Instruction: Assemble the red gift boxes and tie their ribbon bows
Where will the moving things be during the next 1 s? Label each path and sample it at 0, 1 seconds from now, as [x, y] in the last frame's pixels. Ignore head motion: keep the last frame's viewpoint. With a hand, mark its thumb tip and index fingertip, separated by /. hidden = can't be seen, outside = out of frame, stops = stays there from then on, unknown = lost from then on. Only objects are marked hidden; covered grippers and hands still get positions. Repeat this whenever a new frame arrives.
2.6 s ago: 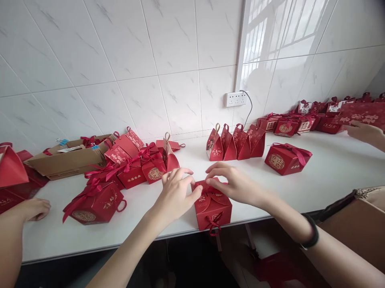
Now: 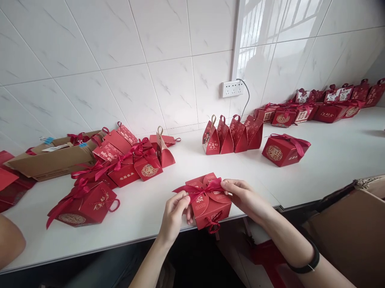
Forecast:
left hand: [189, 196]/[184, 211] [189, 173]/[191, 178]
right hand: [221, 182]/[230, 195] [208, 168]/[212, 175]

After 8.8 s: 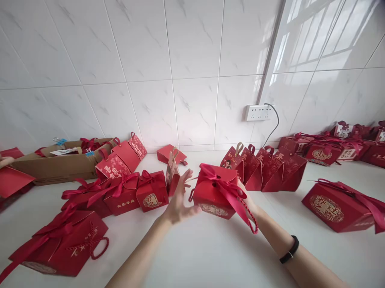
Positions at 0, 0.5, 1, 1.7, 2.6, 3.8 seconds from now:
red gift box with plain lid, gold emblem and ribbon: [217, 191] [205, 192] [200, 187] [198, 185] [194, 222] outside
left hand: [200, 206]/[190, 171] [205, 209]/[190, 174] [210, 209]/[175, 173] [204, 201]/[187, 171] [206, 246]/[169, 206] outside
right hand: [232, 177]/[215, 178] [240, 178]/[230, 178] [220, 197]/[220, 187] [218, 194]/[221, 202] [216, 231]/[222, 243] outside

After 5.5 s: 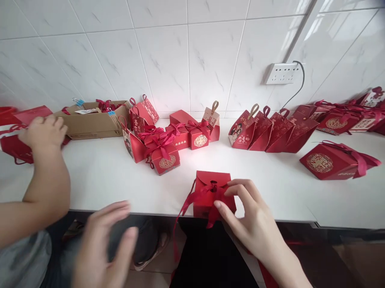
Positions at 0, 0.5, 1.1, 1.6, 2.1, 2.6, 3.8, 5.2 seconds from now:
red gift box with plain lid, gold emblem and ribbon: [213, 194] [214, 195] [213, 201] [213, 200] [214, 150] stops
right hand: [217, 202]/[224, 199] [231, 191]/[227, 196] [224, 184]/[227, 189] [232, 177]/[237, 184] [227, 136]/[234, 143] [230, 143]/[233, 152] [226, 151]/[232, 153] [225, 151]/[230, 153]

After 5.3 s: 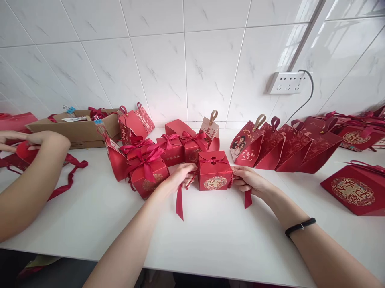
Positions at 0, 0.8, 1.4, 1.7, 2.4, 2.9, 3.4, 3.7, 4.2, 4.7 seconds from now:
red gift box with plain lid, gold emblem and ribbon: [214, 170] [213, 170] [213, 170] [215, 172] [213, 172] [209, 172] [210, 171] [210, 170] [209, 173] [215, 185]
left hand: [199, 168]/[191, 171] [199, 162]/[188, 170] [193, 164]/[188, 170] [192, 167]/[188, 170] [198, 165]/[188, 171] [192, 165]/[182, 170] [193, 165]/[182, 172] [195, 163]/[185, 171] [195, 161]/[188, 169] [194, 161]/[189, 172]
right hand: [227, 171]/[233, 173] [235, 164]/[246, 170] [232, 165]/[241, 172] [230, 170]/[238, 174] [226, 170]/[238, 175] [231, 163]/[239, 171] [230, 165]/[238, 173] [234, 167]/[244, 173] [228, 185]/[234, 187] [266, 218]/[249, 208]

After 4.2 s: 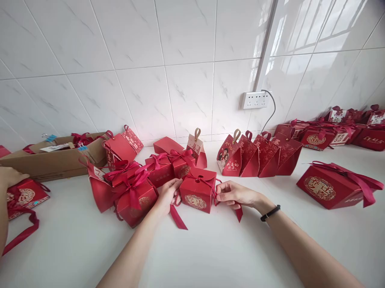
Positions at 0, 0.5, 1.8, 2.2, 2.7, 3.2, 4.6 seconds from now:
red gift box with plain lid, gold emblem and ribbon: [198, 190] [204, 203] [202, 205] [198, 187] [200, 186] [199, 186] [202, 188]
left hand: [184, 180]/[178, 188] [182, 180]/[179, 191] [164, 178]/[162, 191] [180, 182]/[175, 193] [175, 181]/[173, 190] [174, 182]/[172, 191] [183, 180]/[181, 185]
right hand: [217, 200]/[222, 200] [248, 229]/[236, 221] [249, 174]/[246, 173] [231, 169]/[237, 175] [233, 165]/[241, 172] [232, 168]/[243, 174] [215, 173]/[218, 180]

